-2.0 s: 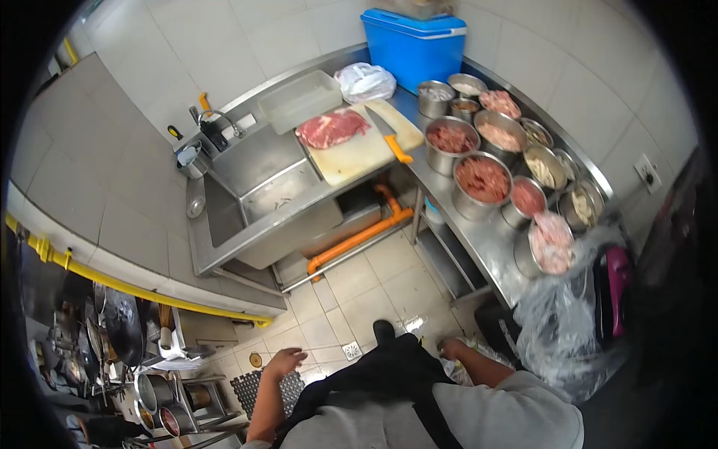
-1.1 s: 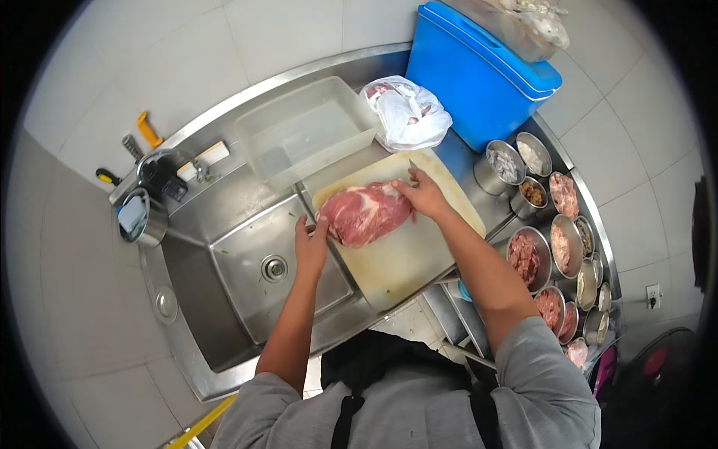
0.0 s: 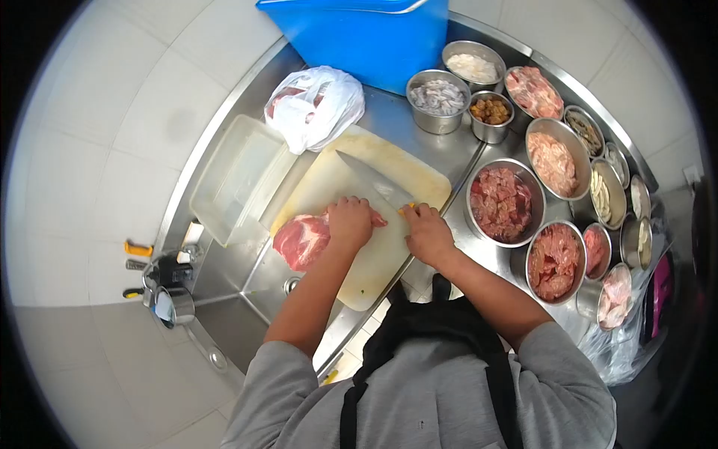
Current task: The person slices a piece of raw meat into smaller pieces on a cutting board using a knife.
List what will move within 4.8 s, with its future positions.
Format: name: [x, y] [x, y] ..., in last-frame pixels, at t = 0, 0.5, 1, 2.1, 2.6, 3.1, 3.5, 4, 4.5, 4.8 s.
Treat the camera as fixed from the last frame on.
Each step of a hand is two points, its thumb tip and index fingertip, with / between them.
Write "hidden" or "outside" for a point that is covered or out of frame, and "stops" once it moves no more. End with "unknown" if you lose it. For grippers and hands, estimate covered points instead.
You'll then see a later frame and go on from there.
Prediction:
large knife with orange handle: [384, 189] [379, 184] [392, 225] [362, 223] [365, 227] [359, 205] [378, 237] [369, 236] [380, 247] [345, 222]
left hand: [369, 217]/[363, 210] [341, 209]/[329, 196] [347, 216]/[341, 206] [354, 216]/[347, 209] [352, 216]/[347, 211] [330, 222]/[325, 217] [340, 219]/[335, 209] stops
right hand: [411, 236]/[406, 208] [409, 219]/[412, 208] [425, 249]/[425, 240] [387, 235]/[387, 229] [402, 246]/[400, 241] [414, 223]/[412, 220] [420, 254]/[418, 247] [401, 247]/[399, 240] [408, 255]/[407, 248] [381, 235]/[379, 229]

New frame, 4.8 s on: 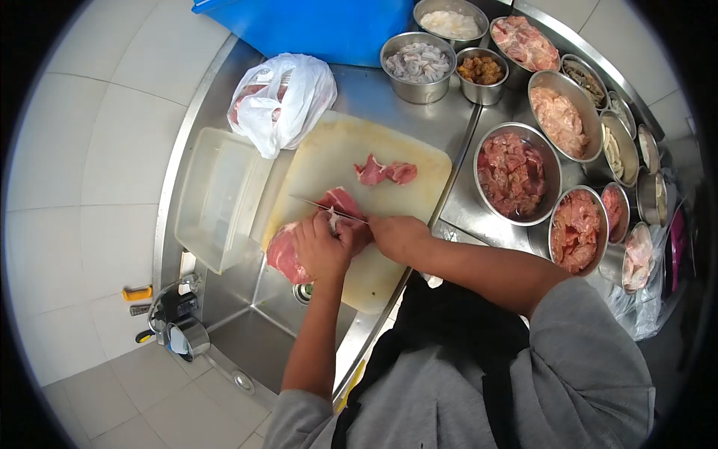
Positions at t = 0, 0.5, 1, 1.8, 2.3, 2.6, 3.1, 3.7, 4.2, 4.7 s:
large knife with orange handle: [342, 214] [416, 243] [435, 249] [435, 250] [431, 249] [436, 252] [475, 257] [465, 244] [462, 250] [446, 240]
large chunk of raw meat: [313, 246] [334, 254] stops
small raw meat slice: [379, 172] [379, 172] [379, 172] [358, 170] [389, 211] [391, 211] [395, 205] [406, 214] [409, 221] [412, 221]
marbled raw meat slice: [340, 202] [373, 206] [350, 181] [346, 160] [343, 178] [332, 176] stops
left hand: [338, 224]/[326, 215] [354, 194]/[344, 181] [337, 177]/[337, 168] [350, 147]/[356, 151] [338, 145]/[342, 144] [375, 201]/[376, 189] [390, 215]/[395, 201] [392, 217]/[398, 193] [406, 223]/[406, 213] [410, 226]/[407, 219]
right hand: [382, 233]/[379, 226] [461, 265]/[456, 258] [488, 274]/[485, 265] [486, 274]/[482, 265] [482, 275]/[478, 265] [482, 277]/[477, 267] [515, 286]/[518, 281] [494, 277]/[499, 273] [498, 283]/[500, 280] [484, 269]/[479, 264]

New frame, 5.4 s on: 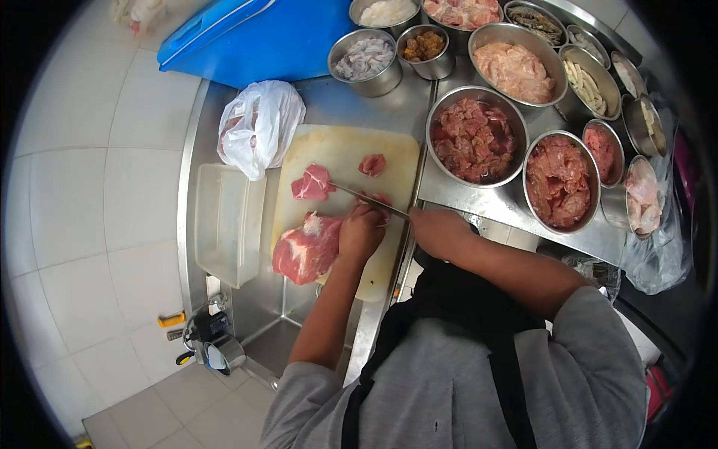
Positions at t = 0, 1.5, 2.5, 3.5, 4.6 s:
large knife with orange handle: [384, 207] [454, 191] [420, 205] [345, 233] [347, 230]
large chunk of raw meat: [309, 247] [309, 247] [309, 247] [291, 240] [296, 248]
small raw meat slice: [377, 204] [343, 163] hidden hidden hidden
left hand: [381, 223]/[383, 218] [375, 158]/[369, 146] [295, 219]/[284, 214] [320, 233]/[309, 223] [320, 228]/[310, 222]
right hand: [421, 227]/[422, 222] [486, 231]/[493, 229] [456, 233]/[464, 229] [396, 253]/[399, 247] [380, 244]/[382, 238]

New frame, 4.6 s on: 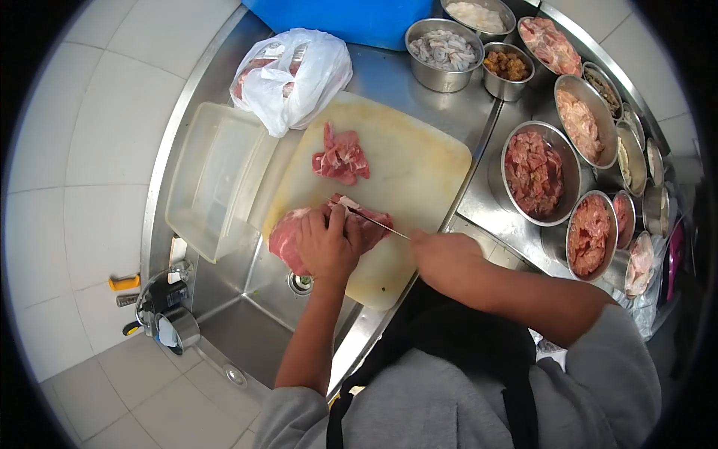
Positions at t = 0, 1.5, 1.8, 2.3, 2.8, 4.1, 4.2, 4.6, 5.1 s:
large knife with orange handle: [387, 228] [451, 260] [458, 261] [394, 245] [361, 222] [389, 231] [373, 222] [421, 247] [460, 259]
large chunk of raw meat: [320, 236] [334, 239] [334, 239] [319, 239] [315, 236] [320, 237] [319, 237] [329, 240] [336, 243]
marbled raw meat slice: hidden [368, 173] [355, 147] stops
marbled raw meat slice: hidden hidden hidden hidden hidden [362, 205] [362, 205] [362, 205] [383, 192]
left hand: [350, 217]/[340, 207] [379, 188]/[382, 170] [337, 148]/[325, 131] [340, 225]/[333, 213] [339, 224]/[330, 210] [342, 221]/[332, 210] [341, 223]/[332, 212] [337, 205]/[329, 194] [388, 202]/[380, 182]
right hand: [426, 255]/[425, 247] [505, 291]/[501, 285] [505, 291]/[505, 285] [452, 279]/[449, 269] [409, 252]/[403, 244] [437, 263]/[436, 256] [410, 248]/[408, 241] [468, 274]/[464, 265] [515, 283]/[511, 273]

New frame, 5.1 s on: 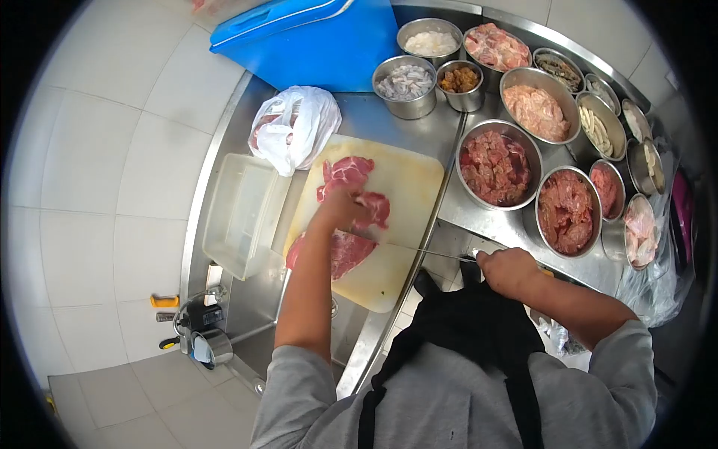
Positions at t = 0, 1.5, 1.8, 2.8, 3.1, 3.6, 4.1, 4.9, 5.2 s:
large knife with orange handle: [438, 254] [356, 238] [332, 226] [380, 246] [435, 256] [458, 249] [357, 246] [327, 231] [361, 245]
large chunk of raw meat: [334, 251] [326, 245] [324, 244] [330, 244] [333, 253] [333, 253] [326, 253] [321, 244] [328, 245]
marbled raw meat slice: [369, 209] [355, 177] [355, 177] [355, 177] [355, 177] hidden hidden hidden hidden
marbled raw meat slice: hidden hidden hidden [359, 219] [361, 221] [366, 188] [371, 180] stops
left hand: [371, 215]/[365, 201] [335, 268]/[309, 235] [336, 264]/[311, 232] [339, 263]/[310, 233] [353, 217]/[335, 206] [356, 188]/[350, 179] [325, 251]/[307, 240] [335, 254]/[313, 232] [336, 258]/[313, 233]
right hand: [492, 268]/[489, 261] [394, 259]/[392, 252] [367, 242]/[368, 237] [418, 264]/[416, 260] [486, 268]/[483, 262] [495, 273]/[503, 267] [401, 264]/[401, 257] [356, 245]/[356, 241] [395, 263]/[399, 258]

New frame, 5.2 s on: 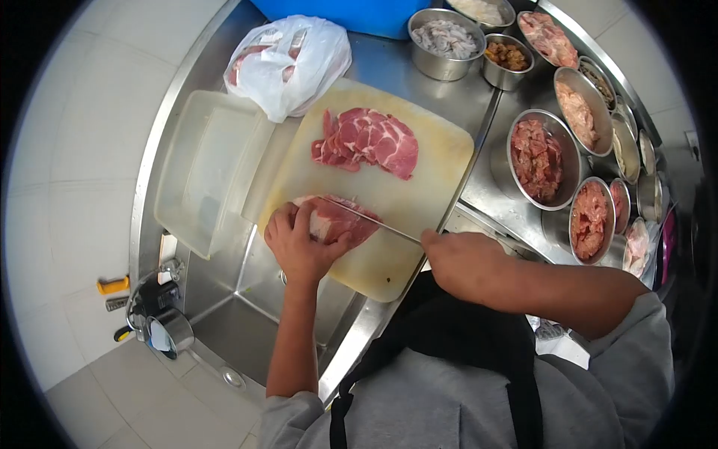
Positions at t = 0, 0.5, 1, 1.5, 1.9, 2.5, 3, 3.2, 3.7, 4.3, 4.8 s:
large knife with orange handle: [387, 228] [368, 215] [363, 212] [348, 206] [452, 248] [506, 235] [498, 237] [465, 234] [370, 231] [323, 202] [323, 200]
large chunk of raw meat: [334, 222] [334, 221] [338, 219] [339, 223] [339, 239] [339, 239] [339, 239] [339, 239] [333, 233] [324, 225] [320, 220]
marbled raw meat slice: hidden hidden [355, 195] [355, 195] [360, 192] [378, 173] [382, 141] stops
left hand: [340, 237]/[313, 204] [344, 235]/[315, 203] [339, 235]/[312, 201] [345, 232]/[314, 201] [344, 186]/[323, 171] [375, 181]/[375, 159] [319, 133]/[305, 116] [282, 200]/[270, 199] [322, 220]/[310, 207] [332, 235]/[314, 203] [338, 236]/[314, 205]
right hand: [436, 257]/[434, 249] [417, 241]/[411, 233] [401, 234]/[398, 226] [389, 228]/[384, 221] [505, 269]/[504, 261] [535, 272]/[539, 266] [524, 274]/[531, 266] [500, 269]/[507, 257] [426, 262]/[424, 252] [371, 228]/[367, 217] [360, 226]/[358, 218]

